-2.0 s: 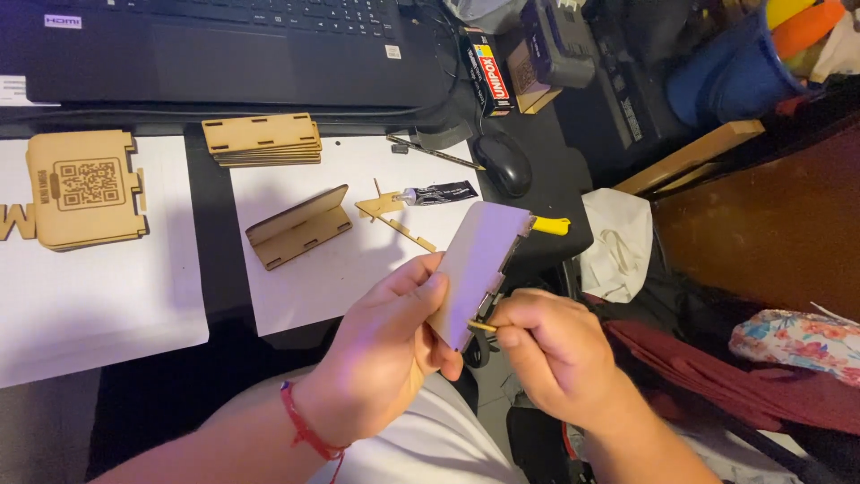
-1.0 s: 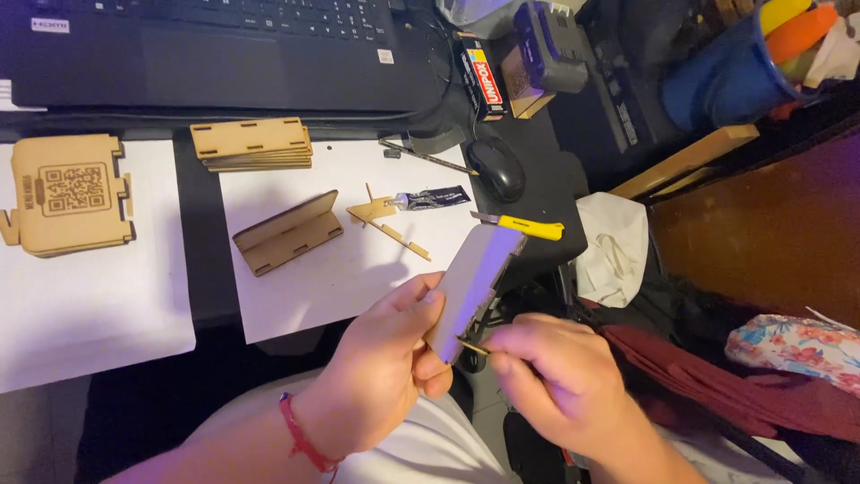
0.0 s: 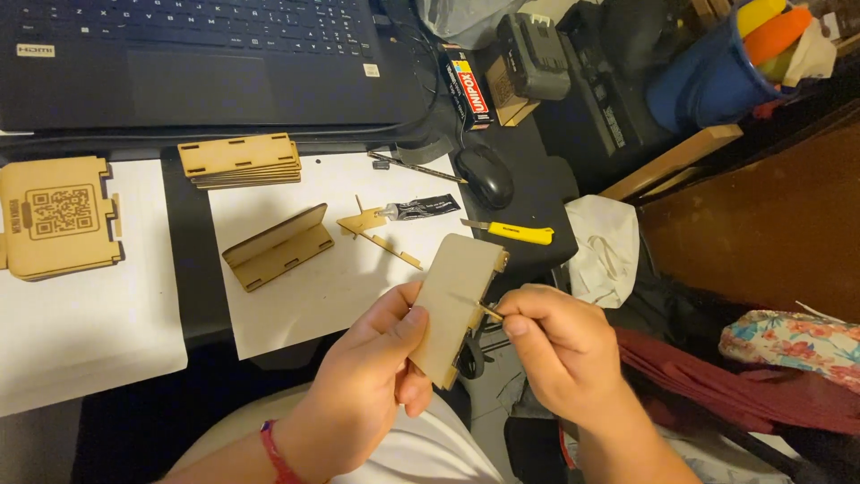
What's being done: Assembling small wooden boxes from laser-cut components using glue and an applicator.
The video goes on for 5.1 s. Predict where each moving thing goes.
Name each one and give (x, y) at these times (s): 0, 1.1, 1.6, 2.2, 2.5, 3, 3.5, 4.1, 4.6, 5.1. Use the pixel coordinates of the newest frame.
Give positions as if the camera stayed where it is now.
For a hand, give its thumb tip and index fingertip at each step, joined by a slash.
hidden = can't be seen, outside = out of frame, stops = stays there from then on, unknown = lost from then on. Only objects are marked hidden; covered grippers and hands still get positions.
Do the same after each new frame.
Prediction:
wooden panel lettered KM 656: (454, 305) (448, 318) (435, 309) (438, 308) (441, 304) (447, 322) (450, 327) (451, 332) (427, 293) (145, 313)
thin wooden applicator stick: (490, 312) (532, 295) (528, 298) (516, 309) (518, 312) (507, 302) (489, 337) (506, 313) (596, 310) (455, 253)
left hand: (422, 310)/(455, 292) (417, 319)/(451, 311) (393, 330)/(397, 297) (397, 329)/(401, 291) (401, 317)/(413, 287) (418, 321)/(447, 313) (421, 325)/(450, 313) (425, 330)/(452, 326) (388, 311)/(400, 284) (86, 332)/(78, 304)
right hand: (513, 318)/(502, 324) (557, 304)/(548, 297) (555, 308)/(551, 300) (543, 317)/(532, 314) (541, 315)/(529, 311) (523, 314)/(524, 308) (509, 345)/(504, 338) (516, 329)/(509, 327) (598, 327)/(585, 325) (467, 266)/(464, 269)

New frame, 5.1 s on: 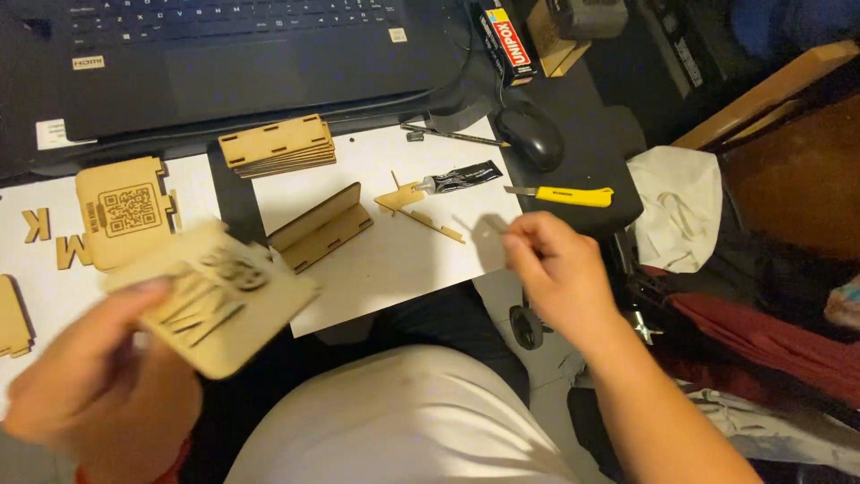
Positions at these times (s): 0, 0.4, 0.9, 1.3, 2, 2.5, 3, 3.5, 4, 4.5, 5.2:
wooden panel lettered KM 656: (215, 298) (177, 270) (175, 276) (211, 284) (361, 269) (379, 277) (386, 281) (386, 283) (384, 286) (390, 286) (401, 292)
thin wooden applicator stick: (499, 227) (428, 204) (421, 196) (430, 182) (459, 251) (466, 252) (481, 241) (483, 236) (469, 266) (498, 243) (516, 243)
left hand: (170, 317)/(160, 294) (122, 329)/(135, 286) (135, 315)/(132, 297) (178, 316)/(172, 297) (324, 272)/(315, 246) (343, 284)/(342, 253) (350, 286)/(348, 255) (350, 289)/(349, 258) (349, 293)/(348, 262) (352, 294)/(352, 262) (369, 284)/(383, 260)
right hand: (512, 240)/(509, 243) (443, 216)/(446, 220) (436, 209)/(435, 208) (448, 197)/(448, 197) (487, 259)/(492, 256) (492, 262)/(494, 261) (508, 249)/(508, 251) (505, 246)/(510, 244) (490, 268)/(494, 264) (523, 249)/(524, 246) (544, 228)/(535, 225)

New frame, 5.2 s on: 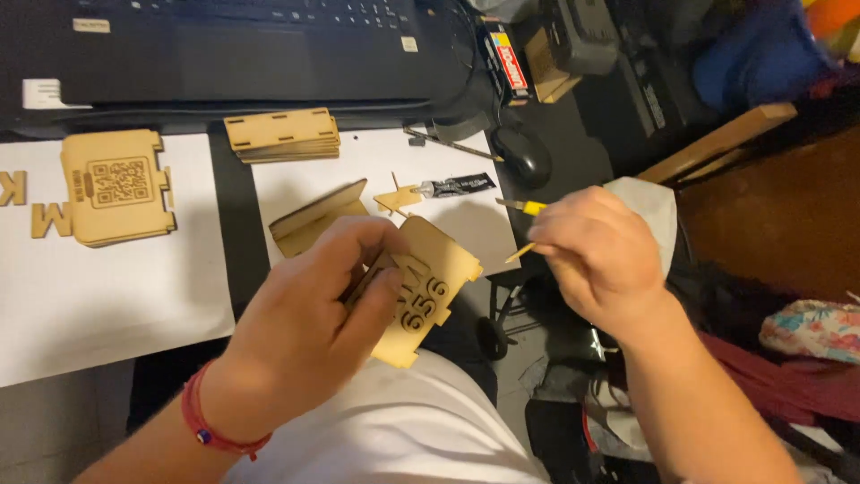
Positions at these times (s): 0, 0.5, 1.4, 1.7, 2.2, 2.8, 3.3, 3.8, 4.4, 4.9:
wooden panel lettered KM 656: (414, 288) (424, 294) (435, 271) (438, 275) (438, 276) (439, 273) (446, 262) (448, 262) (447, 262) (438, 251)
thin wooden applicator stick: (520, 251) (489, 284) (492, 290) (493, 301) (484, 310) (496, 302) (476, 333) (481, 336) (485, 334) (501, 334)
left hand: (384, 278)/(397, 256) (397, 282)/(410, 265) (404, 270)/(407, 243) (406, 273)/(409, 245) (407, 277)/(411, 251) (407, 272)/(410, 244) (412, 258)/(419, 232) (413, 250)/(414, 225) (415, 231)/(418, 216) (402, 238)/(400, 216)
right hand: (548, 239)/(539, 236) (530, 258)/(507, 260) (518, 299)/(512, 301) (519, 305)/(515, 309) (514, 310)/(510, 318) (523, 309)/(518, 317) (501, 337)/(496, 340) (506, 338)/(501, 341) (498, 341)/(485, 338) (516, 347)/(511, 342)

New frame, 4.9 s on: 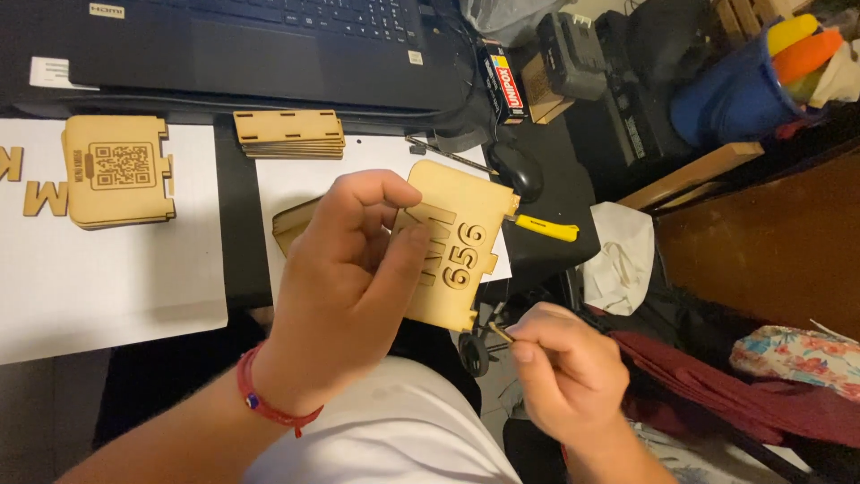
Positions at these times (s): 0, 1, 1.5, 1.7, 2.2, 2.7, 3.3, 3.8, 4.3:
wooden panel lettered KM 656: (449, 246) (460, 249) (462, 251) (462, 252) (460, 261) (462, 270) (460, 275) (458, 297) (456, 297)
thin wooden applicator stick: (501, 332) (500, 322) (496, 329) (491, 345) (515, 303) (539, 268) (553, 247) (543, 254) (535, 250)
left hand: (414, 232)/(414, 210) (432, 241)/(431, 212) (429, 244)/(431, 215) (427, 245)/(430, 215) (427, 251)/(427, 221) (431, 261)/(430, 229) (428, 268)/(427, 238) (433, 258)/(435, 232) (431, 258)/(427, 235)
right hand: (516, 344)/(510, 340) (526, 332)/(520, 331) (526, 337)/(518, 338) (524, 344)/(515, 345) (547, 311)/(538, 311) (565, 283)/(558, 283) (585, 259)/(576, 265) (555, 262)/(540, 258) (541, 265)/(537, 256)

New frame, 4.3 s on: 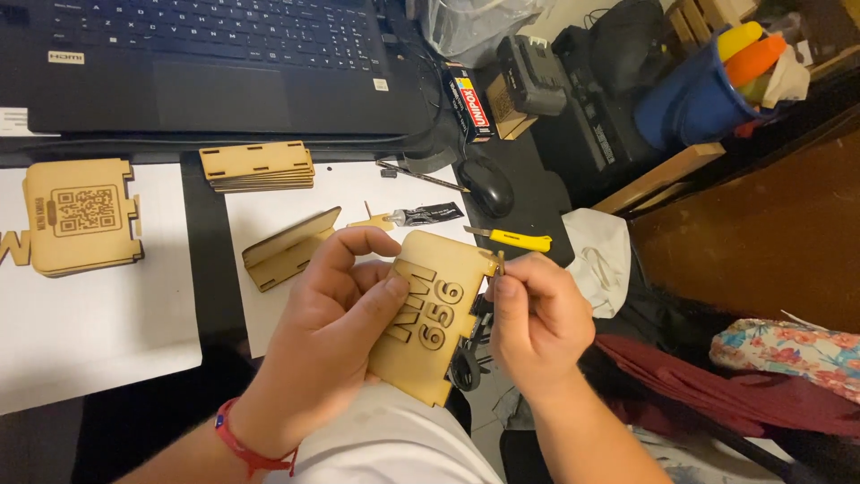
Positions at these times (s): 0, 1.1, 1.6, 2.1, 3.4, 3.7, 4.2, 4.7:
wooden panel lettered KM 656: (427, 316) (416, 280) (418, 277) (417, 277) (419, 274) stops
thin wooden applicator stick: (501, 265) (464, 296) (475, 299) (476, 304) (480, 321) (458, 345) (458, 339) (451, 335)
left hand: (401, 279)/(396, 257) (384, 267)/(374, 242) (382, 270)/(373, 245) (382, 275)/(377, 245) (388, 270)/(381, 243) (390, 268)/(383, 244) (390, 263)/(379, 241) (390, 260)/(379, 238)
right hand: (508, 279)/(504, 270) (485, 306)/(484, 304) (503, 314)/(498, 305) (504, 311)/(499, 309) (507, 326)/(502, 326) (484, 348)/(483, 344) (478, 345)/(480, 341) (472, 338)/(468, 327)

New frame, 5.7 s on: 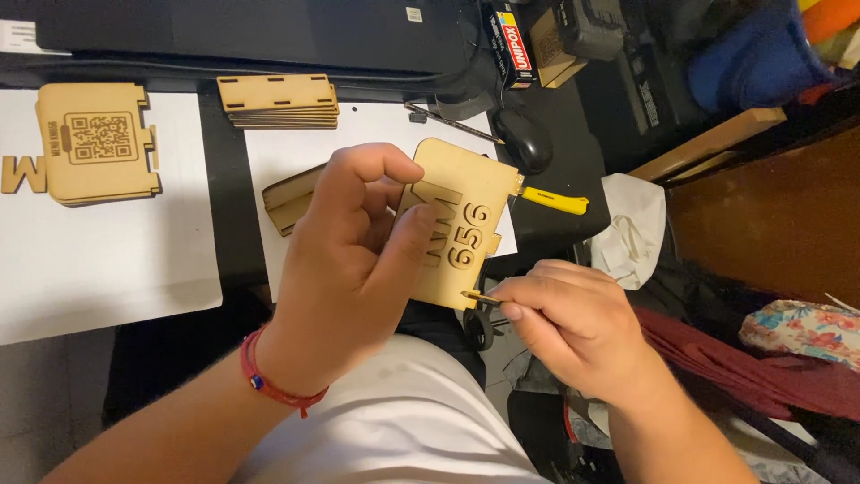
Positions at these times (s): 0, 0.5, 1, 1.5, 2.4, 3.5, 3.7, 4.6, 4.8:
wooden panel lettered KM 656: (453, 223) (451, 222) (442, 219) (362, 170) (282, 94) (260, 95) (258, 95) (342, 149) (370, 159)
thin wooden applicator stick: (481, 297) (485, 305) (501, 304) (495, 264) (418, 185) (419, 176) (418, 179) (479, 186) (453, 209)
left hand: (421, 209)/(411, 189) (419, 205)/(407, 187) (409, 197)/(394, 176) (326, 148)/(302, 117) (234, 73)/(209, 41) (211, 81)/(180, 38) (209, 81)/(177, 40) (308, 131)/(296, 103) (335, 138)/(331, 114)
right hand: (508, 302)/(496, 295) (518, 305)/(503, 304) (520, 302)/(511, 299) (505, 273)/(503, 265) (432, 199)/(428, 189) (432, 193)/(426, 193) (432, 193)/(425, 193) (488, 196)/(471, 205) (474, 224)/(462, 233)

